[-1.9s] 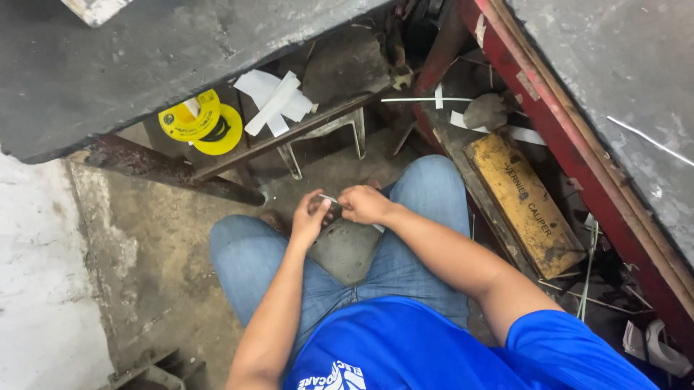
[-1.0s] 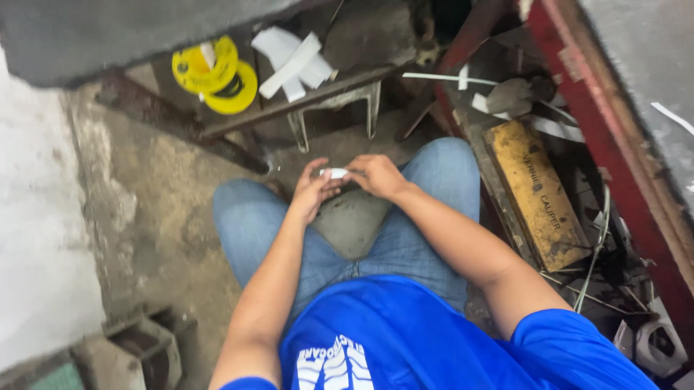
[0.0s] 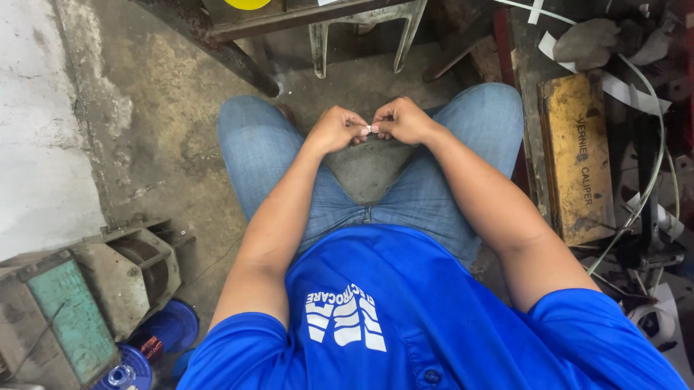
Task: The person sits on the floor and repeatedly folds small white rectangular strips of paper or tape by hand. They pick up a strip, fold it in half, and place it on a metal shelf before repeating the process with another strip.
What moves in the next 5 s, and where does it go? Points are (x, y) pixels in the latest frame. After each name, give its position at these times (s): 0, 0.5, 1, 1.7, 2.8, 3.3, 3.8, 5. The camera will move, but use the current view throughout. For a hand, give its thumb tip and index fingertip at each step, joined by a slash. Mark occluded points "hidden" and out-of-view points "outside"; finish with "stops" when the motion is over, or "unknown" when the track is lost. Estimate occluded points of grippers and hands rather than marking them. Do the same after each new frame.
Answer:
white paper strip: (372, 129) (372, 129) (361, 136) (367, 132) (381, 113) (375, 114) (372, 112) (363, 111)
left hand: (366, 133)/(370, 129) (367, 131)/(371, 132) (344, 136)/(348, 135) (340, 133)/(344, 131) (362, 120)/(364, 114) (363, 117)/(362, 119) (366, 123)/(366, 107) (366, 116)/(367, 108)
right hand: (372, 128)/(374, 131) (372, 129)/(376, 133) (371, 135)/(377, 141) (396, 131)/(401, 136) (375, 120)/(374, 111) (375, 117)/(379, 117) (376, 119)/(375, 109) (375, 114)/(375, 106)

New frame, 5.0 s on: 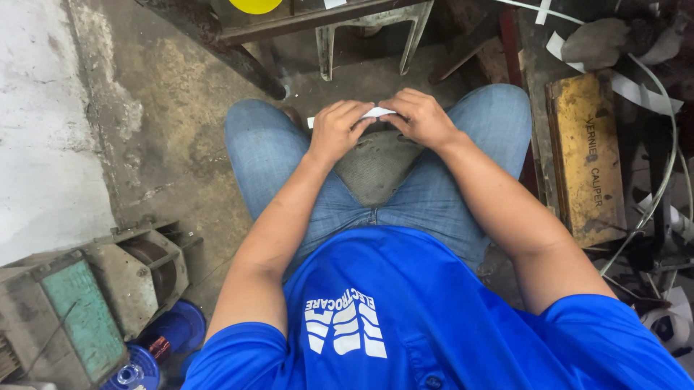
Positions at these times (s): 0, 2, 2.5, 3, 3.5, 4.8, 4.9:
white paper strip: hidden outside outside outside outside (397, 120) (393, 115)
left hand: (371, 118)/(373, 109) outside outside outside (322, 3)/outside (368, 107)/(363, 102) (362, 108)/(360, 105)
right hand: (381, 116)/(381, 108) (381, 119)/(379, 90) (380, 118)/(378, 102) (379, 112)/(378, 105) (378, 113)/(377, 106) (386, 124)/(381, 122) (387, 125)/(383, 123)

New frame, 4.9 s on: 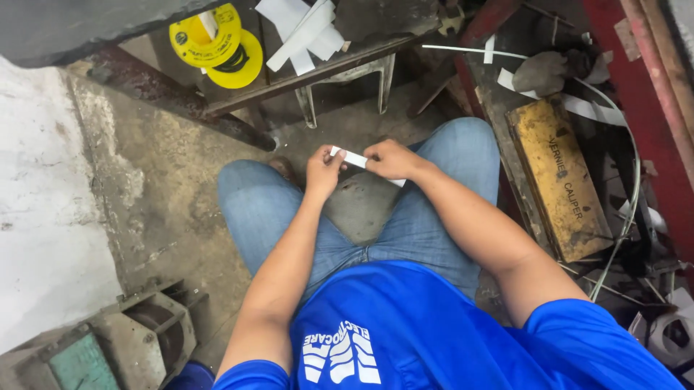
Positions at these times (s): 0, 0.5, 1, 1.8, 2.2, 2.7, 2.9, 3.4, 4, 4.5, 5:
white paper strip: (362, 163) (350, 157) (351, 159) (361, 194) (355, 191) (347, 203) (362, 189) (351, 194) (341, 196) (333, 174) (349, 176)
left hand: (343, 151)/(341, 149) (341, 148)/(339, 149) (337, 147)/(336, 145) (354, 182)/(359, 181) (356, 175)/(357, 177) (341, 193)/(344, 192) (316, 187)/(318, 188) (349, 184)/(353, 186) (327, 184)/(331, 183) (319, 175)/(321, 172) (347, 168)/(346, 161)
right hand: (367, 165)/(364, 163) (363, 159)/(361, 147) (362, 159)/(362, 151) (360, 181)/(359, 182) (362, 176)/(363, 179) (360, 188)/(365, 190) (374, 175)/(378, 178) (363, 186)/(367, 187) (371, 183)/(377, 182) (384, 151)/(386, 150) (357, 168)/(355, 157)

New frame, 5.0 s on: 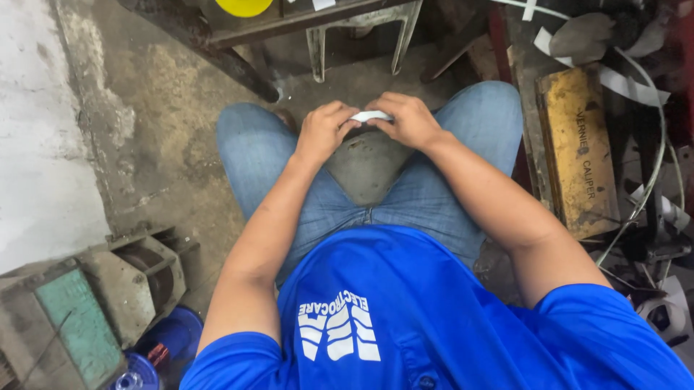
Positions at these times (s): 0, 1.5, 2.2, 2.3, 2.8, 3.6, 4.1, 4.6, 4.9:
white paper strip: (373, 115) (372, 112) (366, 109) (361, 111) (359, 118) (351, 112) outside outside hidden
left hand: (358, 122)/(358, 114) (360, 121)/(363, 112) (352, 119)/(350, 116) (352, 122)/(350, 110) (359, 121)/(355, 123) (353, 118)/(353, 112) outside outside outside
right hand: (369, 122)/(368, 110) (370, 119)/(369, 108) (372, 115)/(370, 104) (372, 115)/(370, 105) (370, 119)/(368, 116) (372, 112)/(369, 106) (377, 103)/(375, 87) (376, 103)/(373, 94) (374, 108)/(370, 101)

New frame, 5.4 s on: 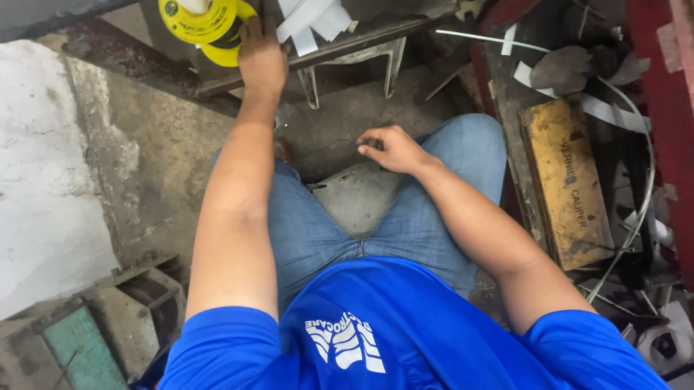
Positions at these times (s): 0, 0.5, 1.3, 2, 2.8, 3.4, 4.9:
white paper strip: (305, 15) (300, 14) (345, 160) (341, 175) (348, 186) (345, 190) (342, 170)
left hand: (287, 46)/(269, 18) (275, 40)/(271, 27) (330, 147)/(333, 145) (346, 172)/(348, 164) (355, 184)/(354, 178) (347, 188)/(347, 180) (342, 169)/(340, 157)
right hand: (360, 149)/(358, 145) (359, 148)/(358, 147) (351, 160)/(347, 148) (353, 169)/(354, 169) (358, 182)/(359, 186) (360, 184)/(361, 188) (356, 166)/(354, 154)

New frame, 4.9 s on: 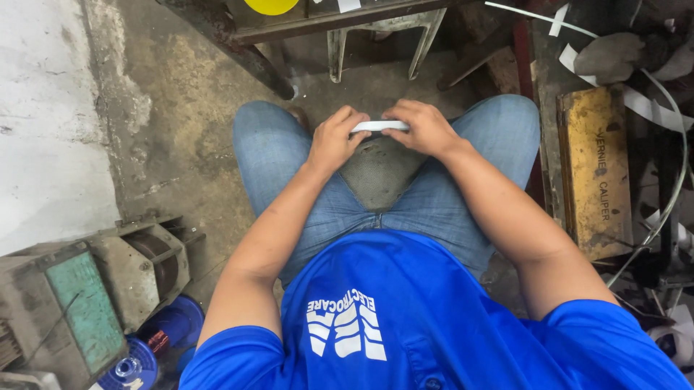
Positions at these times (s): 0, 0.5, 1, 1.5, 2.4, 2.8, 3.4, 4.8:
right hand: (385, 132)/(384, 119) (381, 130)/(385, 127) (380, 131)/(385, 131) (384, 130)/(382, 120) (385, 122)/(385, 112) (381, 126)/(382, 123) (384, 120)/(386, 116) (387, 120)/(383, 92)

